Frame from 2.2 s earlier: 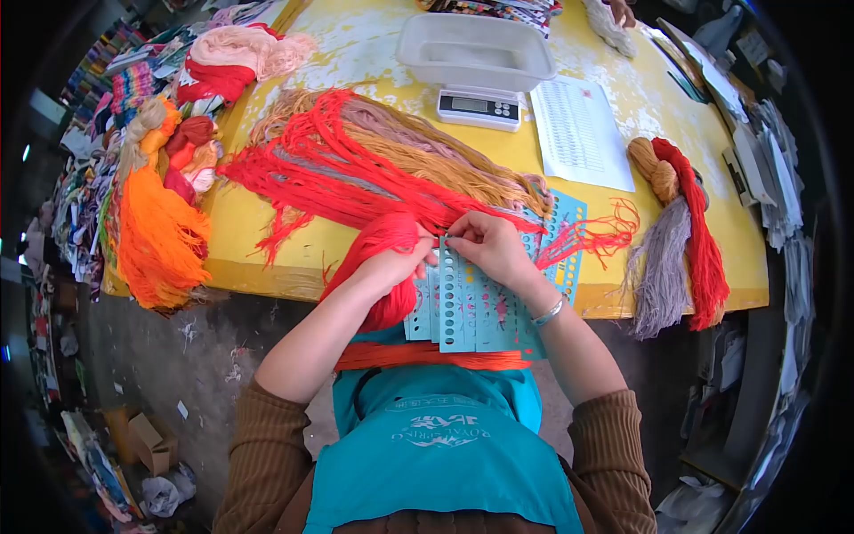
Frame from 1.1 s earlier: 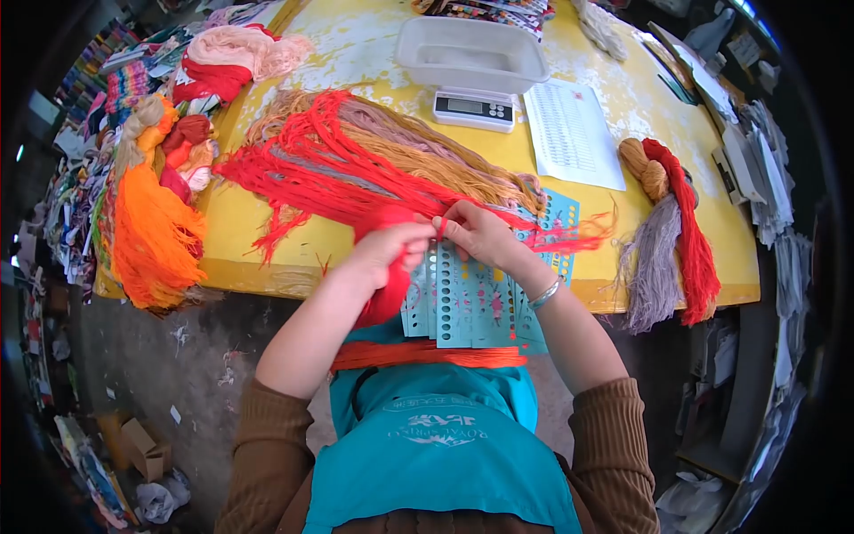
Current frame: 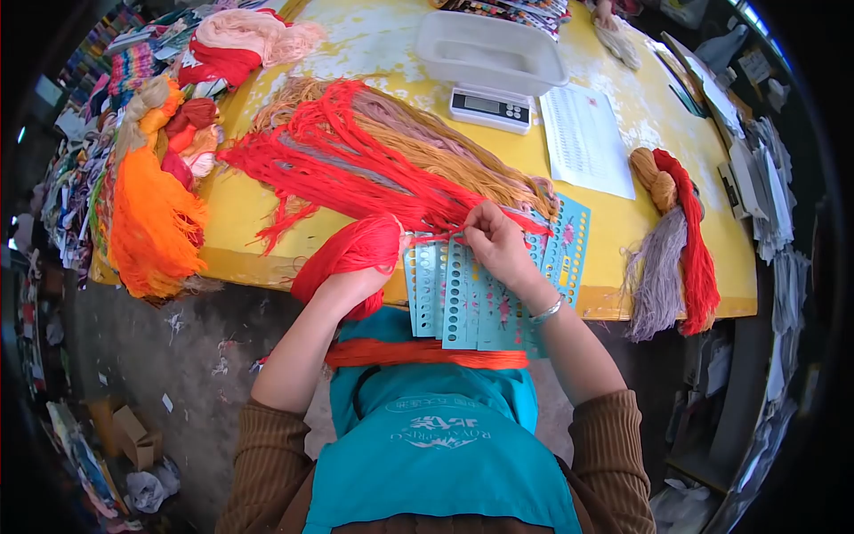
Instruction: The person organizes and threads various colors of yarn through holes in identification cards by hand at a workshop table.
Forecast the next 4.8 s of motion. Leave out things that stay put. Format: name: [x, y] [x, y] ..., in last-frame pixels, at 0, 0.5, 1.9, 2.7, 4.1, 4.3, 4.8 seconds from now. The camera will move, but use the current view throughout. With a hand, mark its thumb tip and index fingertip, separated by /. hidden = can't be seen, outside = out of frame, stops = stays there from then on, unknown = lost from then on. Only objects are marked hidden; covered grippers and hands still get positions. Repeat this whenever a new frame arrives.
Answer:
red yarn skein: [358, 250] [269, 239] [365, 235] [371, 236] [382, 246] [381, 245] [357, 230]
thin bunch of red strands: [427, 236] [362, 219] hidden hidden hidden hidden hidden
turquoise punched card: [462, 294] [457, 297] [431, 284] stops
left hand: [403, 243]/[398, 246] [290, 194]/[288, 192] [431, 223]/[429, 232] [425, 222]/[423, 217] [435, 239]/[432, 224] [435, 237]/[434, 228] [396, 222]/[395, 227]
right hand: [468, 235]/[470, 232] [449, 253]/[459, 231] [450, 233]/[450, 228] [451, 233]/[452, 230] [457, 237]/[459, 229] [457, 235]/[460, 228] [450, 237]/[452, 227]

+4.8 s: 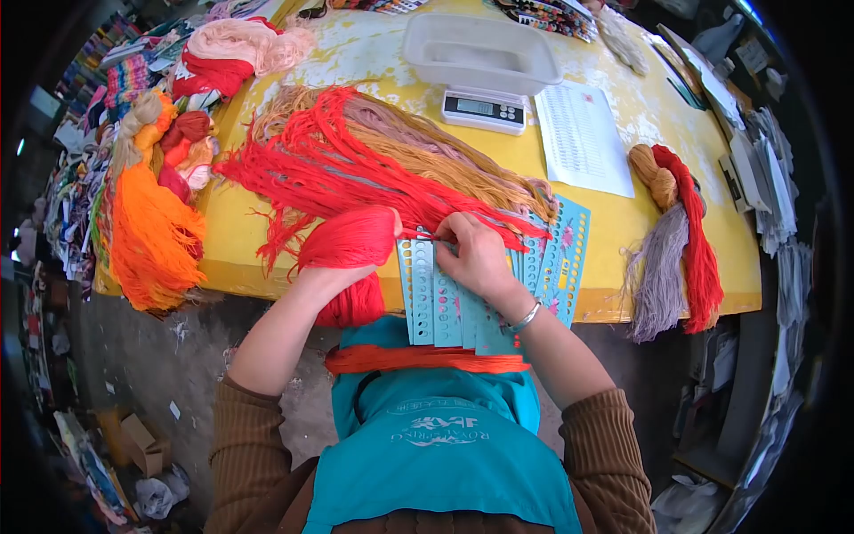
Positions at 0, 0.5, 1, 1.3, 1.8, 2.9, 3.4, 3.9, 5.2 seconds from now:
red yarn skein: [351, 240] [305, 247] [346, 311] [351, 311] [362, 313] [361, 312] [354, 307] stops
left hand: [390, 231]/[389, 236] [294, 185]/[319, 179] [351, 286]/[406, 262] [368, 294]/[402, 277] [377, 299]/[414, 274] [360, 287]/[409, 275] [381, 302]/[396, 279] [390, 306]/[397, 279] [383, 305]/[395, 280]
right hand: [445, 245]/[446, 234] [446, 243]/[446, 235] [385, 306]/[382, 304] [423, 293]/[417, 294] [407, 313]/[404, 304] [405, 304]/[400, 302] [408, 307]/[413, 308] [416, 305]/[419, 307] [417, 301]/[418, 306]

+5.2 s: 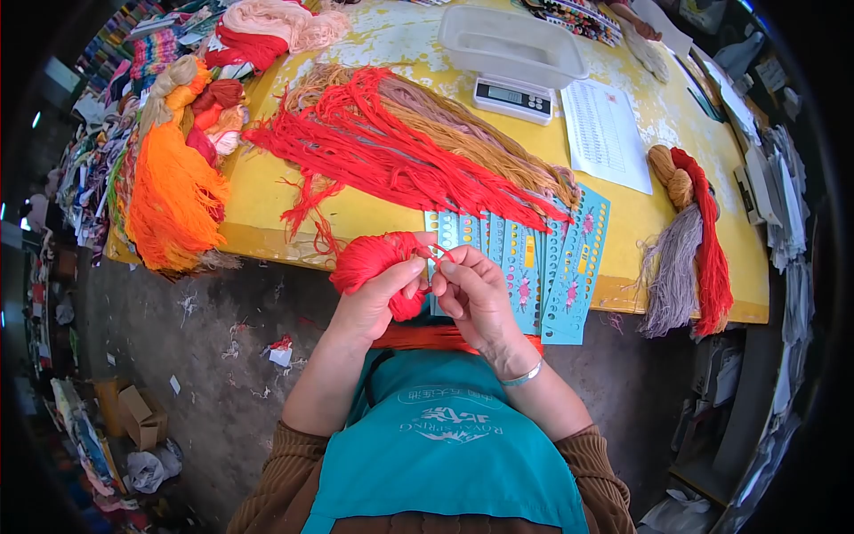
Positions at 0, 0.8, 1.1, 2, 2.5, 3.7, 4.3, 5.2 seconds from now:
red yarn skein: [379, 264] [281, 282] [267, 299] [427, 232] [421, 222] [432, 224] [428, 215] [391, 236]
thin bunch of red strands: [435, 251] [425, 234] [566, 217] [610, 242] [608, 237] [607, 238] [607, 237] [475, 201]
left hand: [414, 263]/[426, 241] [179, 250]/[177, 255] [124, 285]/[124, 290] [491, 237]/[494, 233] [481, 204]/[485, 211] [496, 222]/[496, 219] [480, 212]/[480, 216] [426, 170]/[408, 182]
right hand: [448, 262]/[448, 268] [558, 165]/[555, 183] [731, 168]/[730, 176] [505, 251]/[493, 200] [516, 216]/[514, 212] [513, 222]/[514, 217] [502, 226]/[510, 217] [509, 216]/[512, 214]

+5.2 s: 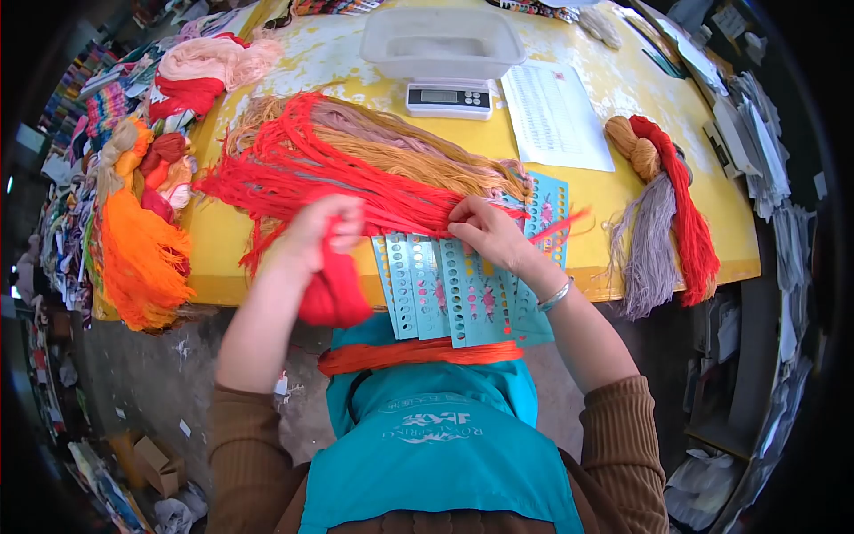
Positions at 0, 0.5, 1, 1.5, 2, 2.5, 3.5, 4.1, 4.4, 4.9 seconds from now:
red yarn skein: [334, 274] [264, 229] [362, 277] [349, 279] [351, 282] [358, 291] [344, 284] [345, 282] [345, 282] [268, 311]
thin bunch of red strands: [414, 220] [361, 207] hidden hidden hidden hidden hidden hidden hidden hidden
thin bunch of red strands: hidden hidden hidden hidden hidden hidden [405, 267] [405, 266] [405, 266] [362, 274]
left hand: [357, 200]/[341, 215] [267, 145]/[273, 139] [361, 233]/[420, 218] [373, 256]/[411, 239] [371, 264]/[413, 254] [371, 261]/[421, 247] [384, 273]/[394, 247] [383, 272]/[397, 247] [385, 273]/[399, 247] [201, 266]/[200, 277]
right hand: [453, 228]/[458, 224] [458, 232]/[460, 224] [392, 262]/[390, 259] [423, 267]/[422, 269] [435, 261]/[421, 273] [396, 284]/[394, 278] [409, 272]/[406, 278] [411, 269]/[411, 274] [410, 271]/[411, 276] [432, 227]/[428, 237]

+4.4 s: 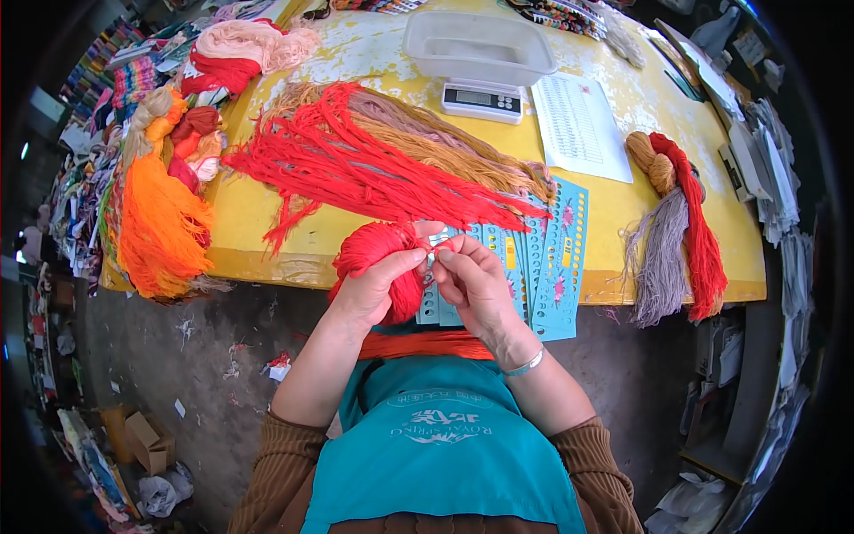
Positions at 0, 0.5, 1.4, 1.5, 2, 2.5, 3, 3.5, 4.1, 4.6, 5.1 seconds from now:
red yarn skein: [379, 256] [298, 279] [256, 285] [326, 261] [428, 233] [421, 235] [422, 234] [421, 225] [437, 229] [291, 229] [362, 231]
thin bunch of red strands: [439, 246] [400, 247] [642, 234] [646, 235] [610, 242] [607, 241] [608, 242] [605, 242] [604, 239] [407, 191] hidden
turquoise punched card: [497, 284] [497, 284] [497, 284] [497, 284] [497, 284] [497, 284] [516, 286] [500, 287] [505, 287] [501, 285] [498, 284]
left hand: [420, 251]/[434, 228] [234, 227]/[233, 236] [258, 232]/[292, 177] [378, 230]/[416, 191] [495, 221]/[491, 233] [478, 221]/[480, 226] [486, 231]/[489, 233] [473, 222]/[474, 228] [496, 232]/[490, 237] [290, 130]/[277, 147] [346, 150]/[400, 150]
right hand: [444, 251]/[444, 256] [471, 208]/[466, 217] [666, 187]/[661, 176] [562, 237]/[556, 208] [502, 247]/[499, 222] [507, 228]/[506, 223] [502, 229]/[502, 223] [491, 234]/[502, 226] [494, 223]/[497, 222] [503, 236]/[504, 222] [491, 236]/[493, 224]

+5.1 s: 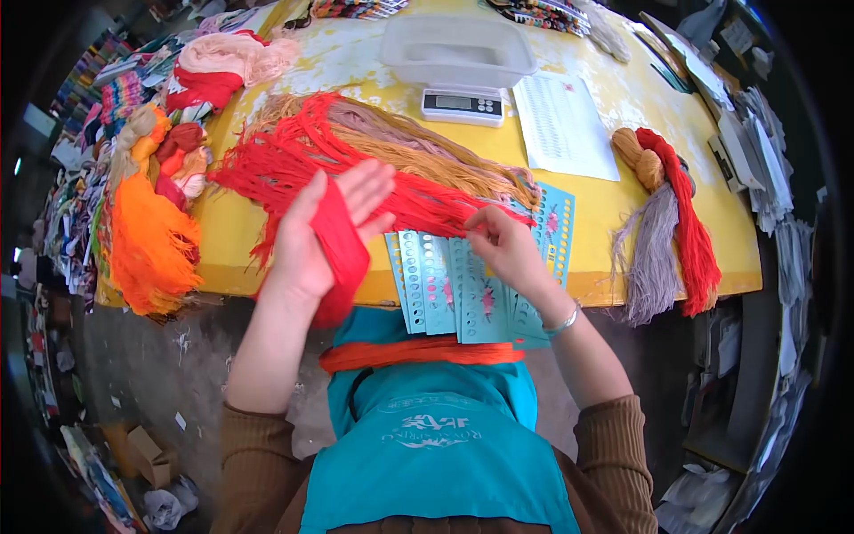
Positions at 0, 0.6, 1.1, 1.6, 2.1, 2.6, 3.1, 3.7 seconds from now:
red yarn skein: [339, 247] [372, 279] [365, 271] [376, 284] [374, 281] [372, 278] stops
left hand: [318, 168]/[375, 163] [379, 240]/[425, 236] [396, 254]/[416, 238] [380, 244]/[420, 248] [392, 249]/[432, 243] [399, 258]/[435, 248] [403, 264]/[431, 250] [402, 267]/[429, 254]
right hand: [473, 244]/[475, 231] [443, 254]/[446, 255] [441, 260]/[441, 259] [462, 239]/[457, 251] [416, 267]/[417, 270] [422, 271]/[427, 274] [427, 271]/[432, 273] [431, 269]/[431, 269]

